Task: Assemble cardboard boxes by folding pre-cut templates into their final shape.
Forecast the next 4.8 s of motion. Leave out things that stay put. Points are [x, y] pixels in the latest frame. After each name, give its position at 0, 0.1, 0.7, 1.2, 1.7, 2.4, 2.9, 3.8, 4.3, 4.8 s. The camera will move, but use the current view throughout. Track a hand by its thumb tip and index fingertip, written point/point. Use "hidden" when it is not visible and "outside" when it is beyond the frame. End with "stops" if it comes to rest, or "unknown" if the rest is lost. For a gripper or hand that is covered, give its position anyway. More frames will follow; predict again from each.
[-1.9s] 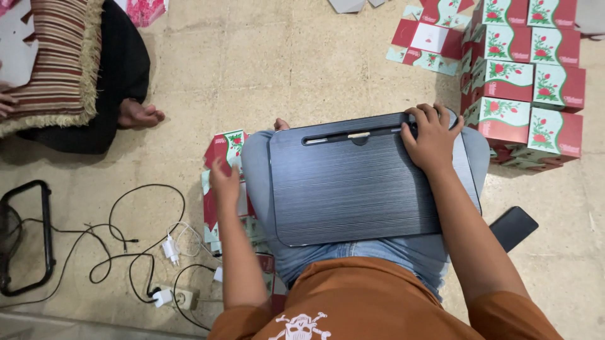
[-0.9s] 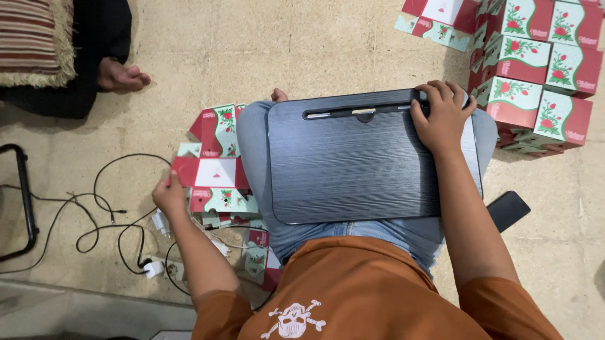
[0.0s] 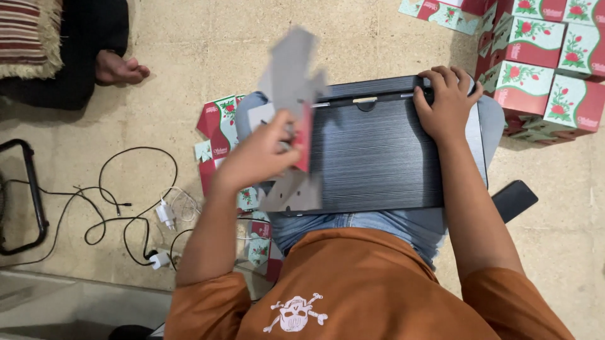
red and mint floral cardboard box template: [288, 123] [335, 128] [365, 122] [369, 118] [369, 111] [370, 113] [373, 114] [371, 114] [369, 126] [371, 127]
left hand: [298, 149]/[296, 138] [345, 151]/[342, 134] [377, 150]/[380, 126] [392, 135]/[385, 106] [386, 121]/[389, 102] [385, 120]/[390, 101] [388, 118]/[393, 99] [389, 120]/[391, 99] [390, 143]/[391, 122] [394, 139]/[392, 103]
right hand: [417, 89]/[421, 78] [418, 90]/[421, 79] [424, 96]/[425, 71] [419, 94]/[424, 75] [396, 102]/[423, 78] [397, 136]/[414, 86] [395, 107]/[420, 85] [397, 116]/[428, 78] [428, 96]/[444, 67] [392, 115]/[403, 81]

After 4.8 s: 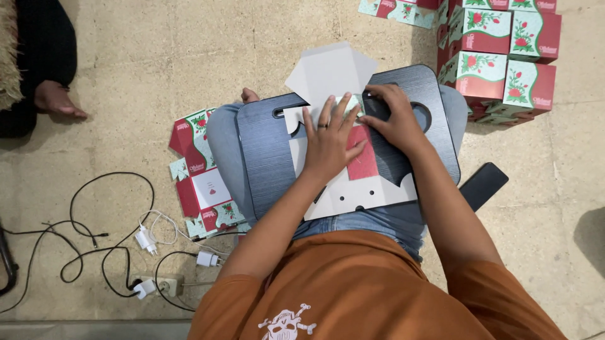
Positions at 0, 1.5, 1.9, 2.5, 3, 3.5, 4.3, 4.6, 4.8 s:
red and mint floral cardboard box template: [340, 134] [339, 134] [335, 137] [338, 141] [339, 140] [340, 139] [337, 138] [330, 141] [326, 136]
left hand: [365, 142]/[358, 108] [367, 140]/[353, 108] [356, 133]/[352, 114] [351, 118]/[358, 96] [350, 119]/[358, 97] [352, 120]/[358, 95] [357, 126]/[348, 83] [336, 114]/[325, 79] [319, 119]/[308, 86]
right hand: [360, 119]/[366, 85] [356, 88]/[377, 70] [370, 84]/[375, 65] [359, 97]/[356, 87] [361, 92]/[365, 62] [360, 54]/[362, 54] [382, 205]/[397, 168] [387, 210]/[389, 164] [401, 181]/[404, 133]

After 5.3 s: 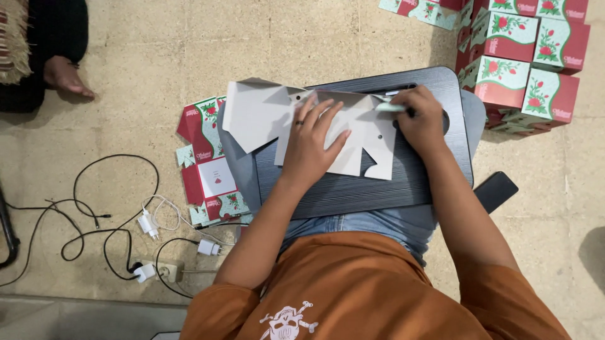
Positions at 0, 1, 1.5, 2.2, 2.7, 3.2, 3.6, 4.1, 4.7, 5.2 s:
red and mint floral cardboard box template: [310, 127] [314, 137] [309, 137] [338, 139] [338, 143] [311, 145] [311, 142] stops
left hand: [350, 132]/[342, 103] [373, 126]/[370, 104] [373, 121]/[368, 107] [364, 118]/[369, 106] [363, 121]/[371, 104] [360, 121]/[369, 106] [367, 121]/[368, 104] [366, 122]/[368, 105] [379, 129]/[372, 107] [378, 128]/[371, 106]
right hand: [395, 104]/[391, 102] [386, 95]/[390, 82] [371, 101]/[384, 88] [387, 101]/[382, 87] [378, 101]/[381, 92] [377, 101]/[382, 93] [404, 132]/[397, 130] [399, 181]/[397, 148] [383, 145]/[402, 123] [377, 153]/[397, 113]

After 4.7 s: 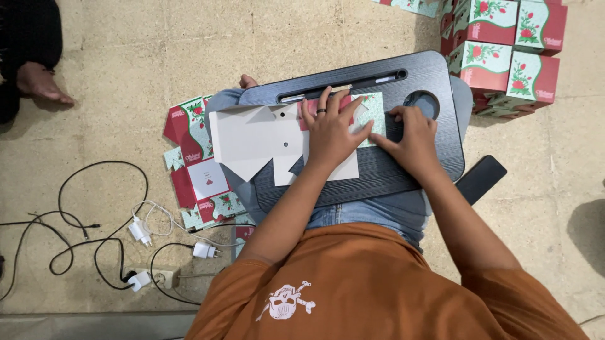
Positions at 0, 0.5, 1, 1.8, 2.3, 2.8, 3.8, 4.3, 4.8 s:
red and mint floral cardboard box template: [301, 137] [299, 137] [298, 136] [296, 137] [295, 137] [301, 135] [313, 126] [313, 128] [314, 123]
left hand: [369, 121]/[361, 100] [368, 120]/[359, 99] [368, 115]/[357, 95] [367, 115]/[356, 95] [365, 115]/[356, 95] [364, 118]/[356, 95] [347, 125]/[349, 122] [341, 123]/[341, 121] [338, 121]/[350, 106]
right hand: [374, 138]/[392, 115] [369, 146]/[386, 104] [358, 139]/[384, 104] [379, 136]/[381, 102] [378, 131]/[388, 91] [368, 134]/[383, 91] [387, 143]/[380, 122] [362, 163]/[365, 118] [359, 123]/[373, 102]

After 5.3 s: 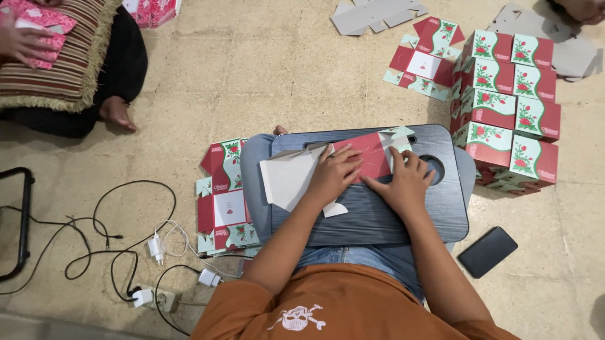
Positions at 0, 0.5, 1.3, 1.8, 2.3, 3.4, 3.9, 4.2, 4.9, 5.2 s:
red and mint floral cardboard box template: [338, 167] [341, 166] [341, 170] [340, 172] [340, 169] [340, 170] [357, 164] [365, 167] stops
left hand: [361, 171]/[363, 162] [364, 182]/[366, 162] [369, 184]/[372, 156] [360, 185]/[359, 149] [366, 170]/[356, 145] [360, 181]/[367, 159] [348, 160]/[351, 145] [344, 148]/[318, 119] [350, 160]/[357, 146] [354, 168]/[351, 152]
right hand: [365, 178]/[393, 150] [370, 180]/[394, 151] [371, 179]/[395, 156] [385, 174]/[395, 156] [391, 169]/[394, 158] [384, 170]/[399, 153] [381, 171]/[405, 151] [389, 168]/[388, 163] stops

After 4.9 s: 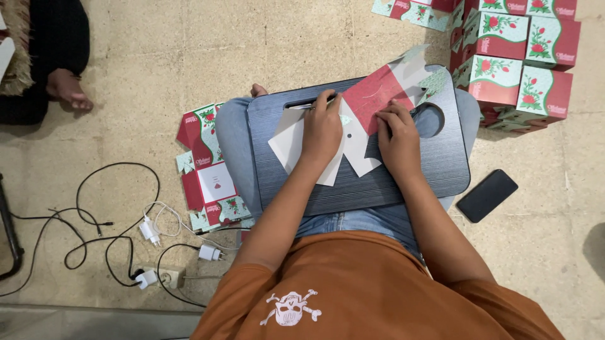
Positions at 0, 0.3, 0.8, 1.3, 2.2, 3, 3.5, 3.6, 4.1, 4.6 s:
red and mint floral cardboard box template: [354, 117] [354, 114] [352, 115] [354, 114] [355, 114] [353, 112] [353, 112] [353, 112] [355, 105] [363, 103]
left hand: [333, 112]/[339, 95] [337, 122]/[334, 103] [339, 117]/[334, 103] [339, 108]/[340, 98] [349, 118]/[345, 107] [350, 117]/[341, 101] [349, 115]/[341, 101] [349, 116]/[340, 102] [334, 123]/[339, 108] [313, 123]/[309, 95]
right hand: [378, 118]/[377, 114] [379, 119]/[374, 113] [374, 154]/[365, 121] [354, 139]/[367, 119] [350, 139]/[371, 124] [347, 141]/[369, 119] [357, 133]/[367, 112] [348, 141]/[366, 110] [361, 126]/[368, 108] [367, 125]/[369, 114]

